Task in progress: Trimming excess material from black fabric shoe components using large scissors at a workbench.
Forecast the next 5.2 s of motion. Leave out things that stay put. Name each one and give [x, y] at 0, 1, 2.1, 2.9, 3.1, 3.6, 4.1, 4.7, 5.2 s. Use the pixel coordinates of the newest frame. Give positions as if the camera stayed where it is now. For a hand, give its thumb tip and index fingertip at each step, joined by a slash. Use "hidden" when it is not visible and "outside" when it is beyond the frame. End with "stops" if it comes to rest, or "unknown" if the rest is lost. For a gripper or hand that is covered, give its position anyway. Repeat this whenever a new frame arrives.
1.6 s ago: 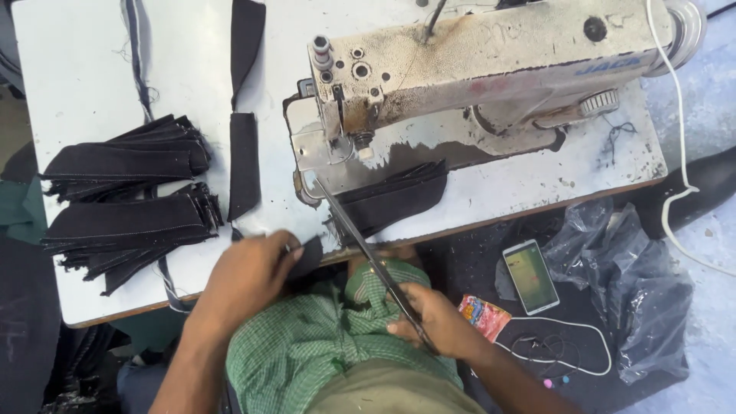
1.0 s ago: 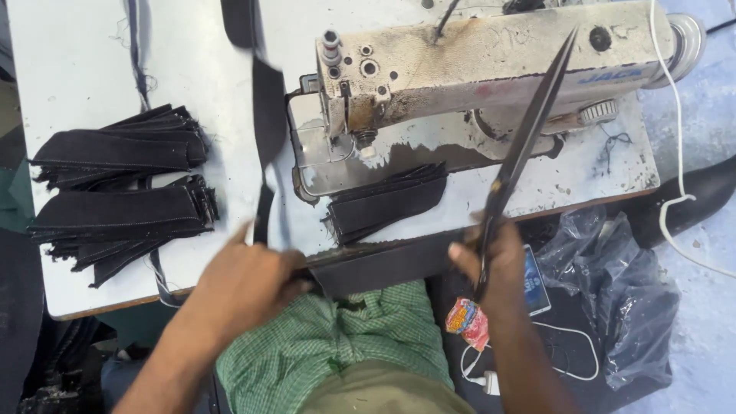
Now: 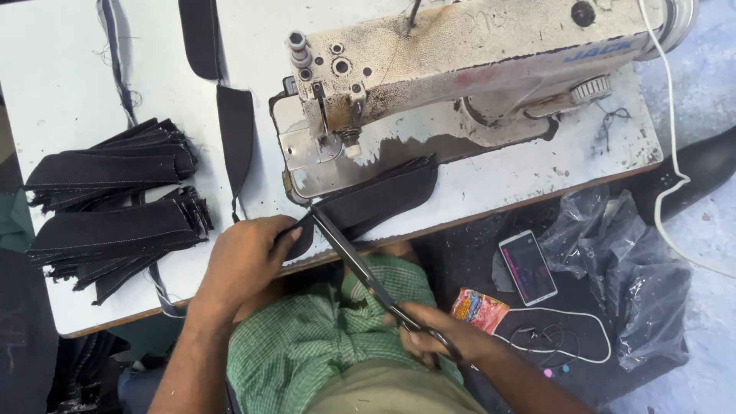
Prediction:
large black scissors: [370, 279] [458, 208] [368, 269] [372, 232] [480, 190] [482, 171] [371, 284] [378, 255] [369, 238]
chain of stitched black fabric pieces: [236, 155] [228, 212] [224, 160] [244, 189] [240, 205] [219, 147] [215, 141] [225, 133] [267, 168]
left hand: [297, 233]/[293, 229] [277, 287]/[266, 283] [296, 231]/[293, 228] [260, 283]/[272, 228] [275, 295]/[257, 297] [300, 227]/[295, 221] [298, 227]/[289, 232] [302, 255]/[296, 258] [343, 301]/[329, 285]
right hand: [410, 340]/[385, 322] [425, 275]/[442, 236] [387, 328]/[383, 303] [371, 314]/[381, 247] [435, 255]/[459, 220] [442, 218]/[477, 197] [420, 332]/[389, 324] [396, 323]/[394, 287] [360, 299]/[372, 252]

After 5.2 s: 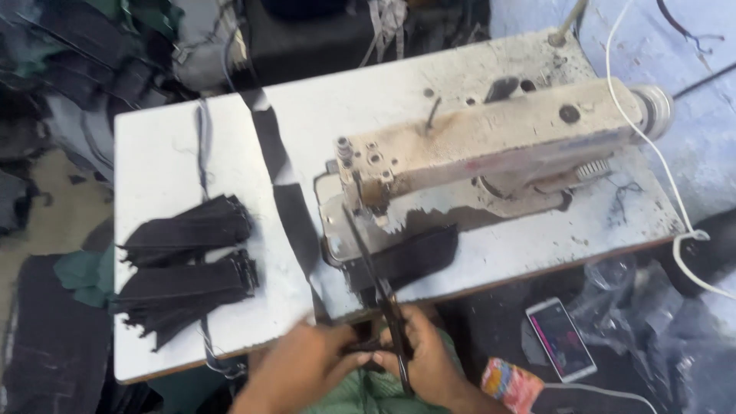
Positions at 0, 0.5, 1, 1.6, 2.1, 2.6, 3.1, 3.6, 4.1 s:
large black scissors: [385, 299] [499, 250] [488, 214] [387, 248] [406, 284] [397, 350] [388, 313] [359, 284] [496, 227]
chain of stitched black fabric pieces: [299, 236] [268, 279] [253, 215] [252, 213] [258, 216] [256, 217] [262, 212] [280, 227] [261, 222]
left hand: [360, 356]/[348, 341] [338, 407]/[325, 400] [357, 271]/[342, 280] [317, 290]/[293, 299] [319, 296]/[310, 295] [319, 297]/[308, 296] [311, 313]/[312, 303] [283, 308]/[296, 283] [321, 333]/[311, 323]
right hand: [377, 358]/[388, 312] [449, 319]/[467, 282] [448, 250]/[482, 232] [408, 272]/[420, 244] [420, 341]/[427, 298] [435, 408]/[412, 387] [397, 383]/[405, 339] [348, 350]/[363, 302] [451, 283]/[475, 253]

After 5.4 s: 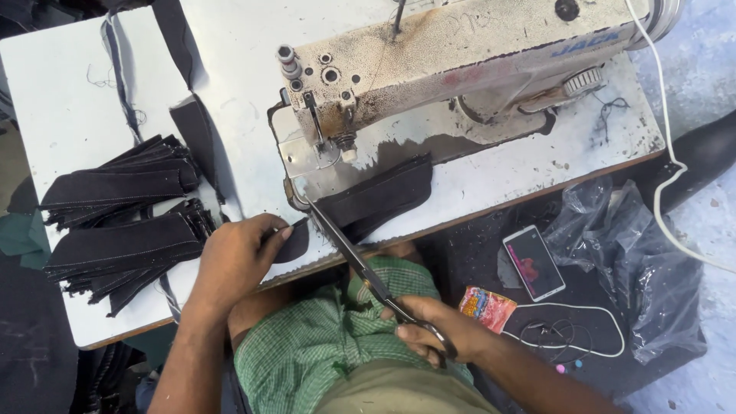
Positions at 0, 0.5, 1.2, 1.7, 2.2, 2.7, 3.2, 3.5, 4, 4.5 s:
large black scissors: [368, 274] [365, 240] [512, 140] [419, 239] [373, 270] [380, 194] [367, 185] [356, 252] [392, 242] [462, 137]
chain of stitched black fabric pieces: [201, 149] [240, 181] [218, 168] [208, 165] [209, 165] [234, 165] [227, 174] [245, 186] [237, 197] [227, 155]
left hand: [288, 233]/[284, 230] [338, 296]/[327, 280] [300, 237]/[296, 227] [295, 224]/[292, 216] [294, 229]/[291, 223] [354, 218]/[342, 201] [343, 231]/[327, 200] [317, 261]/[303, 239] [280, 280]/[270, 254] [338, 217]/[323, 223]
right hand: [396, 328]/[383, 321] [358, 307]/[369, 258] [445, 192]/[483, 168] [424, 294]/[439, 255] [394, 328]/[386, 306] [397, 212]/[411, 180] [391, 204]/[404, 174] [353, 300]/[369, 252] [372, 314]/[383, 252] [429, 186]/[465, 165]

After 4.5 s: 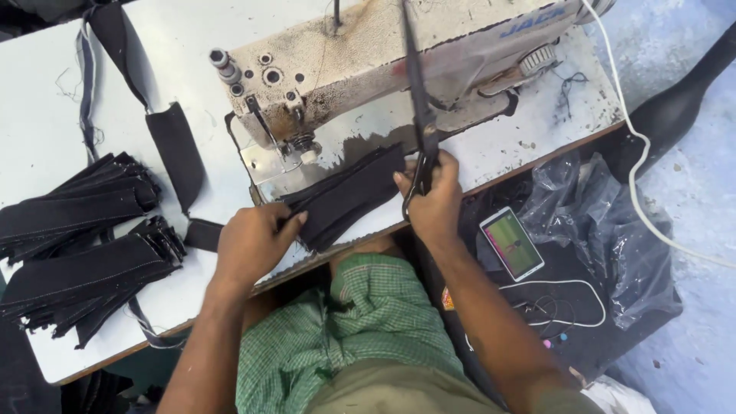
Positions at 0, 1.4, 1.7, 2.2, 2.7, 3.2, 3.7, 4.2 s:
large black scissors: [425, 127] [366, 296] [343, 277] [340, 277] [320, 277] [374, 219] [448, 132] [339, 193]
chain of stitched black fabric pieces: [181, 167] [192, 167] [188, 165] [183, 169] [209, 222] [172, 214] [185, 169] [180, 173]
left hand: [305, 219]/[291, 227] [272, 251]/[265, 246] [270, 254]/[263, 249] [263, 267]/[256, 260] [311, 339]/[305, 330] [257, 298]/[248, 299] [309, 234]/[299, 241] [310, 225]/[295, 228]
right hand: [398, 179]/[431, 155] [420, 354]/[392, 330] [386, 329]/[364, 313] [368, 333]/[362, 313] [343, 351]/[336, 297] [368, 289]/[373, 244] [406, 185]/[438, 159] [373, 202]/[379, 172]

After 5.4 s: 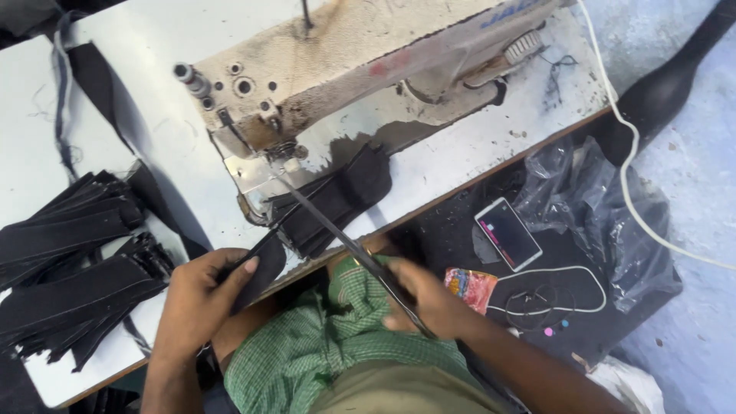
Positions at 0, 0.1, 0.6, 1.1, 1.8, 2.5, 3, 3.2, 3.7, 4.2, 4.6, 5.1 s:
large black scissors: [363, 258] [367, 278] [342, 280] [307, 255] [422, 128] [359, 289] [332, 245] [349, 227] [462, 119] [418, 192] [347, 294] [327, 278]
chain of stitched black fabric pieces: [161, 205] [157, 206] [159, 207] [196, 219] [152, 178] [152, 177] [200, 176] [192, 182] [183, 180] [160, 169] [160, 168] [167, 166]
left hand: [252, 265]/[248, 258] [250, 265]/[246, 258] [246, 267]/[241, 258] [298, 331]/[290, 318] [259, 254]/[255, 248] [254, 243]/[250, 238] [306, 292]/[296, 296] [298, 307]/[274, 287] [262, 283]/[262, 276] [252, 236]/[249, 231] [249, 240]/[249, 235] [253, 284]/[248, 279]
right hand: [384, 324]/[380, 270] [400, 342]/[383, 303] [370, 328]/[360, 315] [323, 326]/[320, 278] [383, 179]/[415, 151] [400, 343]/[378, 317] [336, 317]/[337, 266] [341, 296]/[347, 249] [406, 187]/[430, 157] [403, 242]/[420, 212] [387, 350]/[370, 322] [350, 340]/[349, 295]

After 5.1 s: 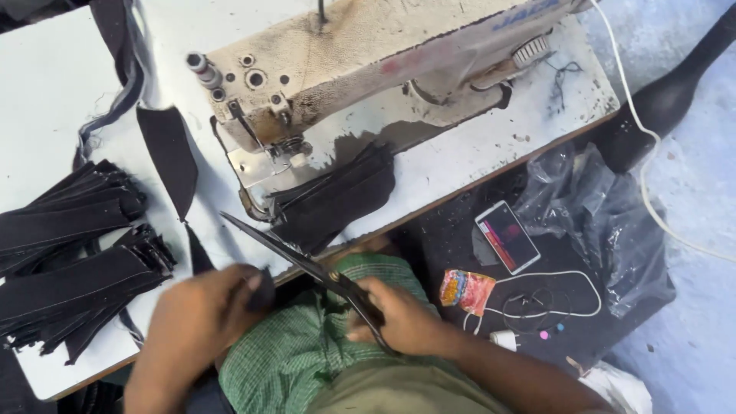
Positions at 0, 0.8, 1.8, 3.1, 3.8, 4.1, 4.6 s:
large black scissors: [329, 277] [375, 205] [340, 230] [427, 132] [320, 197] [324, 176] [320, 171]
chain of stitched black fabric pieces: [173, 161] [194, 208] [190, 184] [207, 196] [225, 173] [223, 187] [200, 206]
left hand: [256, 282]/[251, 277] [260, 302]/[247, 289] [295, 251]/[247, 206] [262, 248]/[264, 246] [312, 213]/[299, 229] [305, 217]/[288, 228] [270, 248]/[264, 266]
right hand: [351, 340]/[351, 295] [361, 277]/[371, 235] [349, 284]/[357, 239] [392, 205]/[424, 161] [355, 202]/[354, 179] [347, 197]/[358, 167] [341, 194]/[352, 162]

